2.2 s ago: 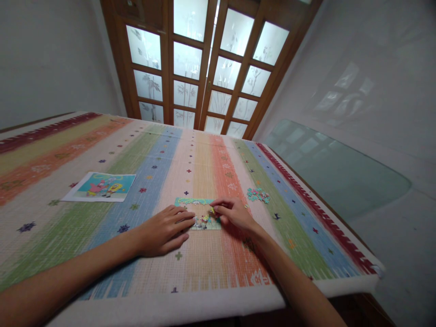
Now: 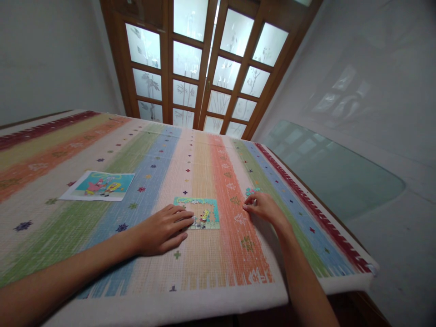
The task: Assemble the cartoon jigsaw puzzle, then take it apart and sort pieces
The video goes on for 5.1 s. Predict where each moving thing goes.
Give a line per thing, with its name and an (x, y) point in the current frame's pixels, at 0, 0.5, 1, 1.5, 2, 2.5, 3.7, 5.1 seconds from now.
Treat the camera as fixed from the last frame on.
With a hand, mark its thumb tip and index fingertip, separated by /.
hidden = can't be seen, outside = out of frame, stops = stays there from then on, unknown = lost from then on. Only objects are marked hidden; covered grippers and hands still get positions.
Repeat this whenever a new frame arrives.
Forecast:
yellow patterned jigsaw piece: (254, 202) (221, 208) (202, 213) stops
multicolored jigsaw piece: hidden hidden hidden hidden hidden hidden (254, 196) (194, 206)
right hand: (244, 207)/(244, 207) (219, 206)/(219, 206) (202, 213)/(201, 215) (201, 211)/(201, 213) (209, 209)/(203, 209) (221, 199)/(216, 198) (253, 198)/(253, 196) (196, 206)/(193, 206)

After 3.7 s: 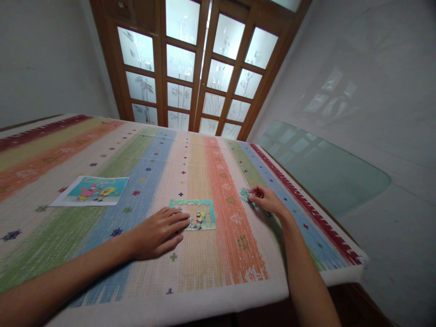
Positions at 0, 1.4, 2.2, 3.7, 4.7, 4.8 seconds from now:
multicolored jigsaw piece: (249, 195) (190, 208) (191, 209) hidden hidden hidden
pale teal jigsaw piece: hidden hidden hidden (241, 186) (191, 208) (191, 208)
right hand: (248, 198)/(249, 196) (192, 208)/(189, 208) (191, 210)/(190, 210) (241, 184)/(241, 186) (193, 209)/(194, 209) (194, 210)/(195, 210)

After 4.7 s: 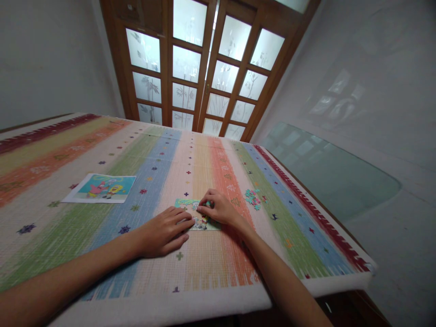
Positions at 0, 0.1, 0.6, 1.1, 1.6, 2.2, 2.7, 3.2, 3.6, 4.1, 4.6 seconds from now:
turquoise jigsaw piece: hidden hidden hidden hidden hidden (240, 189) (219, 204) (216, 204) (215, 205) stops
right hand: (198, 209)/(199, 209) (199, 210)/(199, 210) (199, 210)/(198, 208) (225, 188)/(221, 187) (258, 192)/(255, 191) (240, 189)/(238, 188) (219, 202)/(222, 201) (217, 203)/(216, 201) (216, 204)/(214, 203) stops

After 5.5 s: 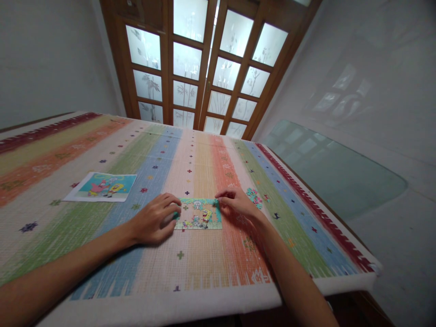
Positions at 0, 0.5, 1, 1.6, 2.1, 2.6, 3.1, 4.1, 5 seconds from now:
turquoise jigsaw piece: (216, 203) (223, 205) (230, 206) (230, 206) (230, 206) (230, 206) hidden hidden hidden
teal patterned jigsaw piece: hidden hidden hidden hidden (256, 196) (254, 196) (221, 205) (213, 213) (207, 209)
right hand: (218, 201)/(215, 201) (225, 205)/(223, 204) (236, 198)/(236, 197) (259, 194)/(259, 196) (256, 196)/(255, 199) (253, 193)/(254, 195) (222, 205)/(223, 204) (216, 216)/(212, 214) (208, 211)/(207, 207)

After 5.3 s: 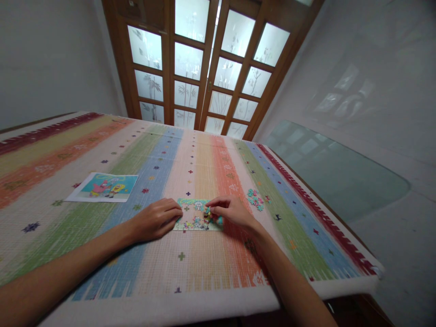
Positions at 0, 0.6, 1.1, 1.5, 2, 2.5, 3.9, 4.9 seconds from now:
pink and teal jigsaw piece: hidden hidden hidden hidden hidden hidden (269, 198) (215, 199)
right hand: (210, 212)/(204, 209) (206, 212)/(203, 211) (205, 211)/(202, 212) (207, 210)/(206, 211) (204, 215)/(203, 216) (204, 215)/(202, 217) (271, 200)/(270, 199) (216, 200)/(219, 198)

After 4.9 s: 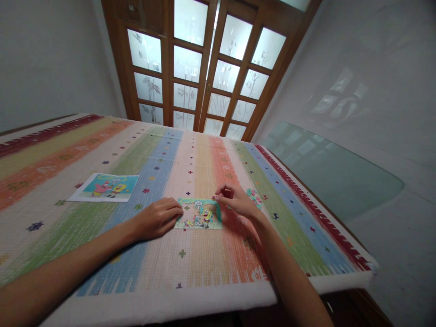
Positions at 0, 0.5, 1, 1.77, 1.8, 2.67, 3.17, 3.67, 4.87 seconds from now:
pink and teal jigsaw piece: (215, 198) (197, 208) (197, 212) (197, 214) (197, 214) hidden hidden hidden hidden
right hand: (215, 199)/(218, 197) (199, 213)/(197, 207) (199, 217)/(198, 212) (198, 215)/(197, 215) (198, 215)/(197, 215) (255, 186)/(254, 191) (258, 202)/(259, 201) (259, 201)/(258, 199) (254, 208)/(256, 207)

